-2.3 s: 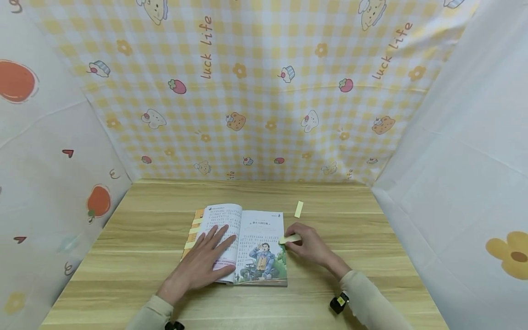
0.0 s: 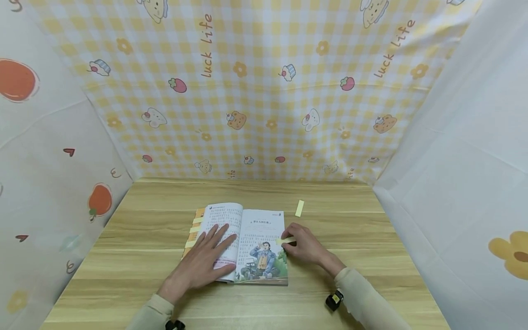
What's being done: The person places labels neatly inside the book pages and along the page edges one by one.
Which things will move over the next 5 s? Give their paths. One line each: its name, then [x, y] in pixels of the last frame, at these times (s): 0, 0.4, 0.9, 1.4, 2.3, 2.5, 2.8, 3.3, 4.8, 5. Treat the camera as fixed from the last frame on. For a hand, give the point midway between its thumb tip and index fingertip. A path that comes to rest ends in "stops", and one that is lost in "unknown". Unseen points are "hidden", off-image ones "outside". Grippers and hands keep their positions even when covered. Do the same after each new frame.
right hand: [280, 245] [279, 244] [279, 244] [280, 244] [281, 249] [281, 252] [278, 254] [276, 256] stops

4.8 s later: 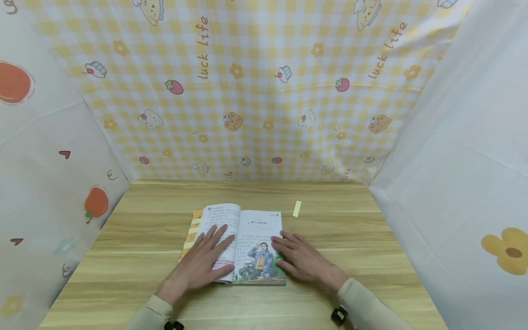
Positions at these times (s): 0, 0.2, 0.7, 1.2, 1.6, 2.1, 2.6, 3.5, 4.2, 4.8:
right hand: [271, 254] [271, 254] [275, 254] [278, 254] [281, 253] [285, 251] [291, 244] [300, 239] [305, 237] [309, 237]

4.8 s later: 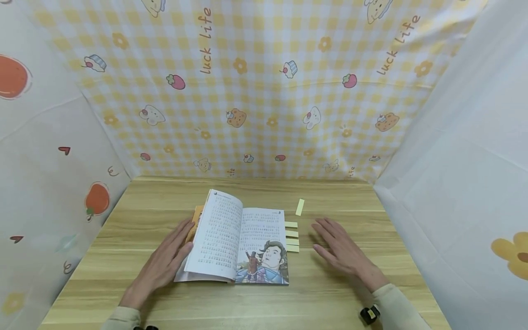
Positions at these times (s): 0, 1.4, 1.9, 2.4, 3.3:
illustrated paperback book: [238, 244] [239, 244] [239, 243] [243, 242] [259, 244]
left hand: [188, 234] [191, 231] [197, 230] [216, 232] [259, 244]

